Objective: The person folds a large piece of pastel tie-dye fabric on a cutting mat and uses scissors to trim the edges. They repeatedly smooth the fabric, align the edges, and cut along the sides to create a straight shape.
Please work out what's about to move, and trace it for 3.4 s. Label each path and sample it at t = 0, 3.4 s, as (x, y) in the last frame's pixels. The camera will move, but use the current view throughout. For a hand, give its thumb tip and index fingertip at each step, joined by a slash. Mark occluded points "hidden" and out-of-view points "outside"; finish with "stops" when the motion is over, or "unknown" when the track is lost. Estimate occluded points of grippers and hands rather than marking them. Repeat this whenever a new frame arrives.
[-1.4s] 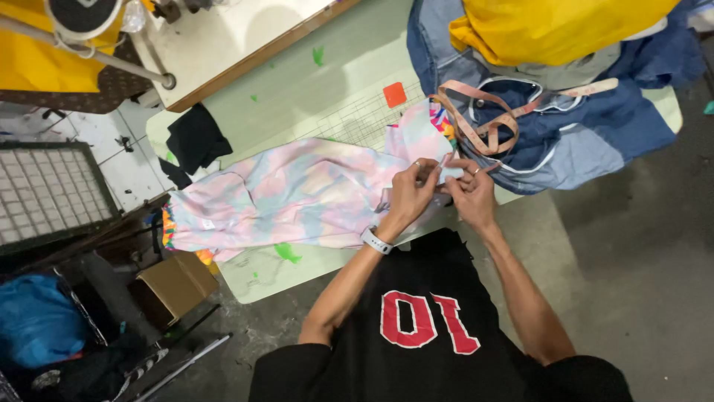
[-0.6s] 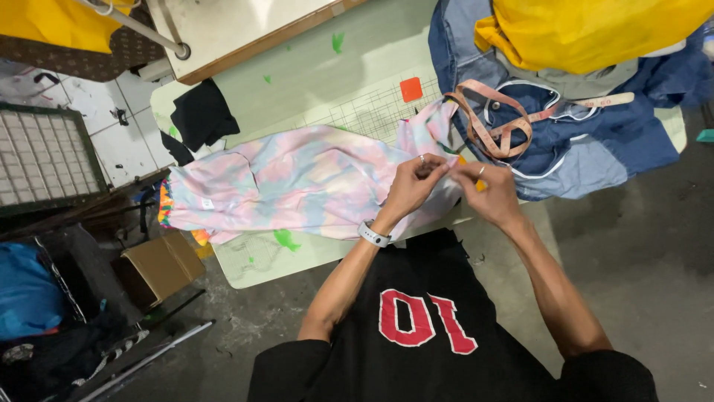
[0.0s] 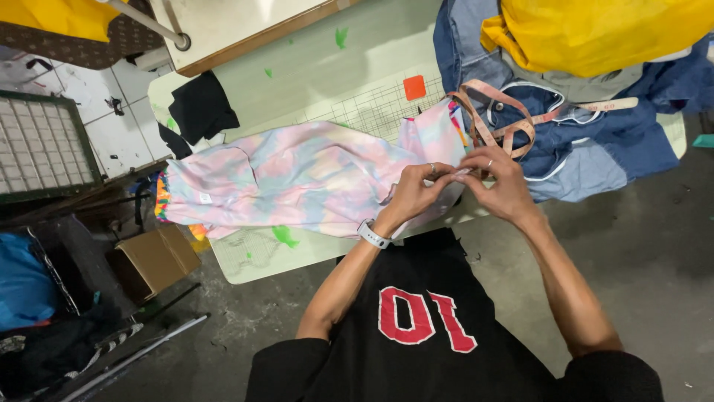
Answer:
pastel tie-dye fabric garment: (310, 179) (267, 205)
left hand: (454, 175)/(458, 171) (200, 250)/(206, 245)

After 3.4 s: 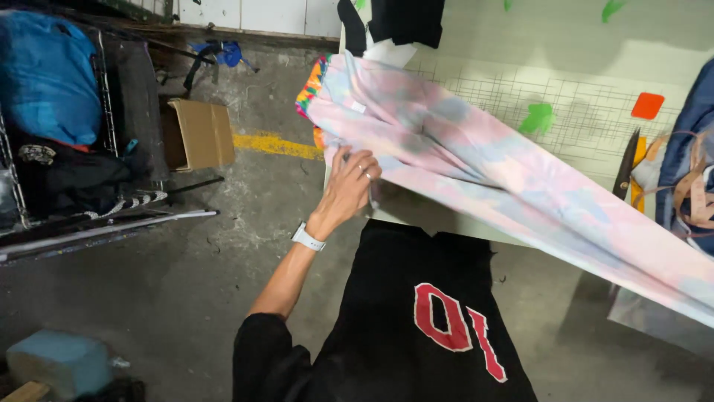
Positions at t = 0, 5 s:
pastel tie-dye fabric garment: (491, 168) (476, 165)
left hand: (374, 176)/(382, 173) (384, 159)/(392, 155)

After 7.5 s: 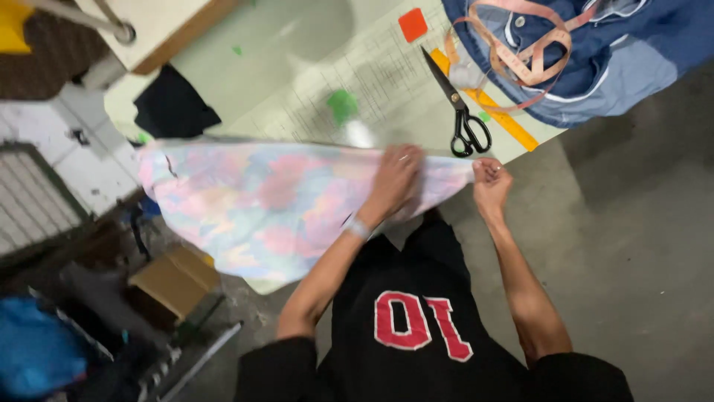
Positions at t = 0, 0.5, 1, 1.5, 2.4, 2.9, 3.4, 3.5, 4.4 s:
pastel tie-dye fabric garment: (292, 203) (297, 198) (291, 193) (291, 193) (299, 192) (302, 191) (302, 194) stops
left hand: (420, 172)/(423, 157) (430, 157)/(434, 153) (432, 168)/(431, 157) (440, 167)/(440, 158) (461, 166)/(458, 164) (470, 158)/(463, 160) (473, 159)/(467, 160) (474, 158)/(466, 160) (464, 160)/(454, 147)
right hand: (477, 163)/(476, 160) (476, 157)/(475, 156) (481, 147)/(487, 138) (473, 125)/(487, 107) (480, 162)/(481, 159) (490, 152)/(492, 152) (479, 165)/(487, 164) (480, 165)/(485, 166) (467, 181)/(476, 159)

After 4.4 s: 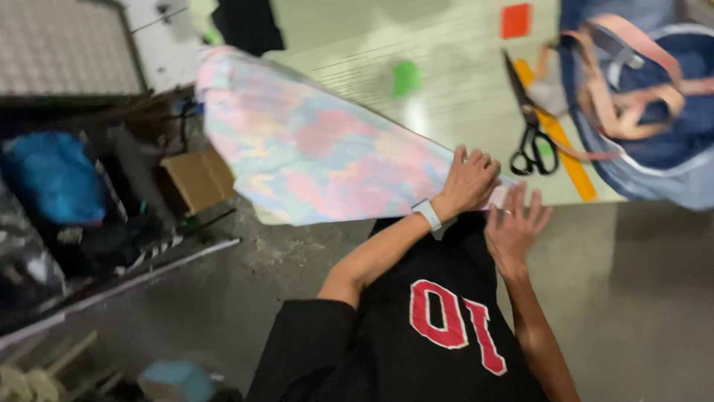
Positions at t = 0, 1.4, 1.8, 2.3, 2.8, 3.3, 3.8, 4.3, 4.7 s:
left hand: (500, 182)/(497, 166) (359, 95)/(353, 93) (359, 101)/(351, 88) (429, 144)/(423, 135) (476, 161)/(470, 157) (500, 174)/(495, 173) (503, 172)/(496, 172) (499, 178)/(495, 175) (432, 142)/(432, 140)
right hand: (492, 204)/(512, 187) (485, 200)/(501, 181) (482, 200)/(498, 180) (509, 184)/(510, 182) (512, 181)/(514, 183) (513, 181)/(519, 181) (515, 180)/(524, 182) (484, 198)/(496, 180) (470, 198)/(494, 176)

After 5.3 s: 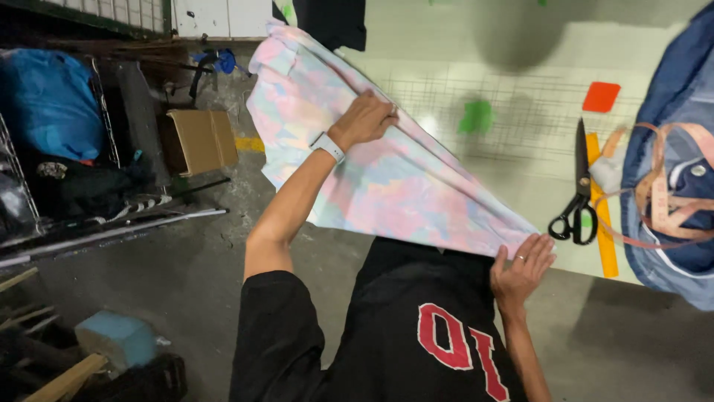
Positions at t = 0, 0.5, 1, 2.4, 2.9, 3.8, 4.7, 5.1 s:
pastel tie-dye fabric garment: (374, 162) (368, 158) (366, 158) (368, 156) (367, 154) (368, 155) (377, 167) (373, 178)
left hand: (398, 122)/(389, 121) (397, 116)/(399, 119) (404, 114)/(399, 109) (453, 160)/(449, 149) (464, 157)/(465, 149) (491, 229)/(514, 209) unknown

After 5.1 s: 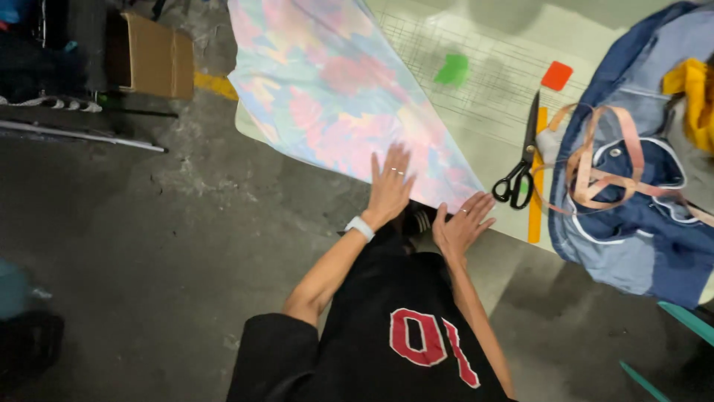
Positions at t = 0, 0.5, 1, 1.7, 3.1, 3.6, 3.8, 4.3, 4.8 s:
pastel tie-dye fabric garment: (346, 100) (353, 100) (356, 93) (337, 85) (350, 90) (340, 65) (342, 64) (342, 61) (338, 56)
left hand: (415, 175)/(410, 150) (447, 162)/(455, 142) (455, 173)/(467, 148) (445, 170)/(457, 147) outside outside outside outside outside
right hand: (442, 208)/(480, 194) (443, 205)/(481, 192) (451, 206)/(487, 194) (440, 183)/(465, 166) (426, 166)/(467, 153) (426, 165)/(465, 151) stops

